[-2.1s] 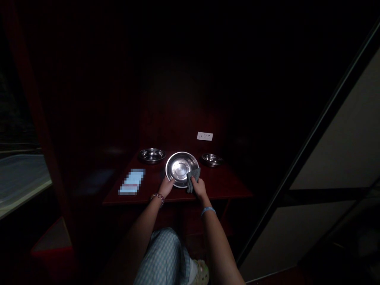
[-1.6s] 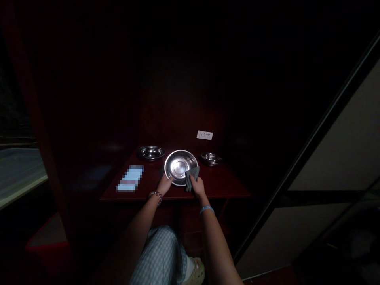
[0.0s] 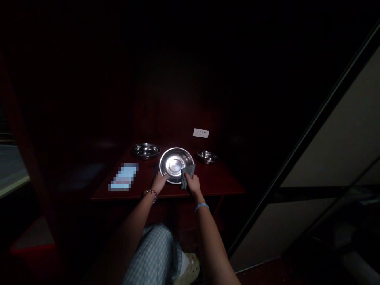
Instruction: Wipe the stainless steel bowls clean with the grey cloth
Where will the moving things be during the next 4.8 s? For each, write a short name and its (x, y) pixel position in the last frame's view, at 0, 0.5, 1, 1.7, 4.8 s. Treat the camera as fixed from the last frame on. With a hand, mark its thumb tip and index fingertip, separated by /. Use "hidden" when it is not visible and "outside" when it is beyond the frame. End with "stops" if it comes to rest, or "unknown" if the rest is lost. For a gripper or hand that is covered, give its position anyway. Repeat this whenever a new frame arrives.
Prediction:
stainless steel bowl: (176, 165) (178, 167) (179, 170) (180, 169) (175, 177)
grey cloth: (187, 174) (190, 172) (199, 168) (178, 164) (218, 178)
left hand: (168, 172)/(169, 166) (168, 173)/(170, 168) (167, 174)/(170, 169) (170, 168)/(172, 166) (161, 171)/(162, 166)
right hand: (186, 172)/(184, 177) (189, 170)/(186, 174) (196, 169)/(200, 165) (178, 171)/(177, 162) unknown

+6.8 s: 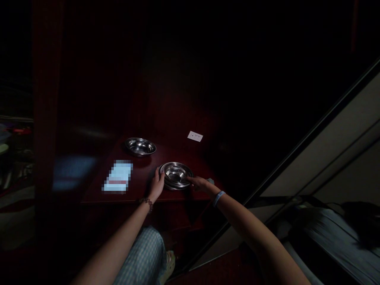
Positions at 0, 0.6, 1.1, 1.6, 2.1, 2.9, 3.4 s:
stack of stainless steel bowls: (176, 174) (174, 176) (177, 174) (189, 165) (199, 161) stops
left hand: (163, 170)/(160, 166) (163, 171)/(160, 167) (159, 171)/(159, 166) (161, 172)/(160, 168) (159, 171)/(159, 169) (149, 170)/(149, 170) (152, 171)/(151, 171)

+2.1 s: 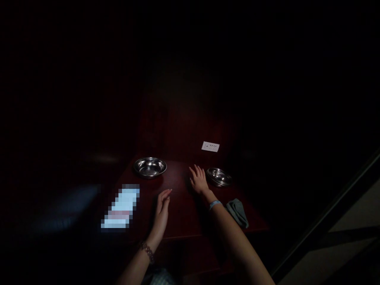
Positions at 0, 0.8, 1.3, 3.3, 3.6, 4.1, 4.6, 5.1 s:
stainless steel bowl: (150, 166) (150, 166) (149, 166) (176, 186) (178, 187) (179, 188) stops
grey cloth: (237, 211) (237, 211) (237, 211) (207, 211) stops
left hand: (167, 195)/(168, 191) (154, 196)/(155, 195) (158, 196)/(157, 195) (165, 189)/(165, 187) stops
right hand: (195, 179)/(195, 168) (155, 175)/(156, 175) (153, 174)/(153, 173) (203, 211)/(204, 202) (205, 209)/(207, 202) stops

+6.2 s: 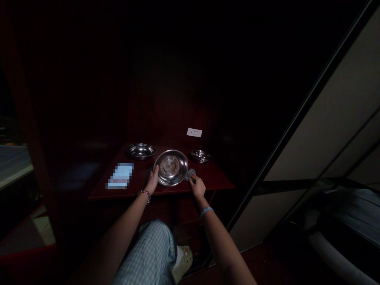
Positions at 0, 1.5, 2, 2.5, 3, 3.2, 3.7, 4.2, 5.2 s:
grey cloth: (191, 174) (191, 173) (192, 175) (192, 175) (193, 174) (192, 175) (203, 150) (173, 165) (177, 178)
right hand: (189, 178)/(189, 174) (190, 178)/(189, 174) (191, 178)/(189, 174) (192, 177)/(191, 174) (191, 178)/(190, 175) (192, 175)/(191, 174) (199, 160)/(197, 155) (165, 176)/(161, 171) (166, 191)/(169, 182)

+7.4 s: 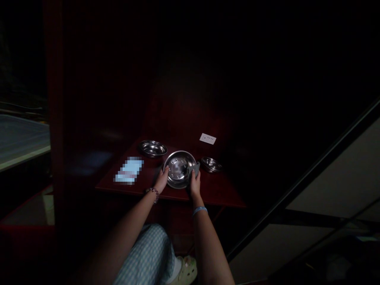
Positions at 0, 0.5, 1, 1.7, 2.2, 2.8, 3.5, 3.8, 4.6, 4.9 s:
stainless steel bowl: (180, 169) (179, 169) (179, 169) (180, 169) (181, 168) (186, 164) (182, 165) (180, 168) (183, 167) (184, 166)
grey cloth: (194, 169) (192, 168) (190, 169) (192, 171) (194, 172) (196, 174) (192, 177) (192, 177) (194, 174) (195, 175)
left hand: (167, 165)/(169, 165) (166, 165)/(168, 165) (168, 165)/(169, 163) (169, 166)/(171, 165) (172, 165)/(162, 158) (184, 181)/(179, 171) (175, 171)/(175, 163) (169, 170)/(169, 168) (176, 171)/(170, 161) (177, 172)/(172, 161)
right hand: (193, 170)/(195, 166) (198, 169)/(197, 163) (190, 171)/(191, 168) (190, 171)/(188, 171) (189, 172)/(186, 172) (193, 171)/(190, 171) (188, 174)/(186, 174) (189, 175)/(186, 175) (192, 173)/(189, 173) (192, 173)/(189, 173)

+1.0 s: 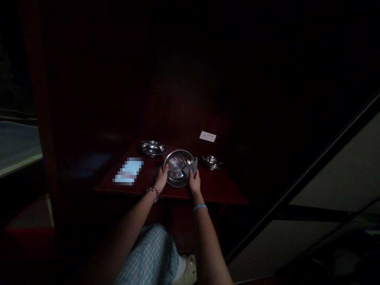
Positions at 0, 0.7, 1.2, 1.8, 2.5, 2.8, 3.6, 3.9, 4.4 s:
stainless steel bowl: (179, 168) (180, 168) (181, 167) (187, 162) (182, 164) (180, 166) (184, 165) stops
grey cloth: (191, 167) (193, 169) (195, 170) (196, 171) (193, 175) (193, 174) stops
left hand: (168, 163)/(169, 162) (169, 165)/(171, 164) (171, 164)/(162, 157) (185, 179)/(180, 169) (175, 169)/(175, 162) (169, 168)/(170, 167) (176, 169)/(170, 160) (177, 170)/(172, 159) (177, 171)/(174, 161)
right hand: (191, 169)/(192, 166) (190, 169)/(189, 169) stops

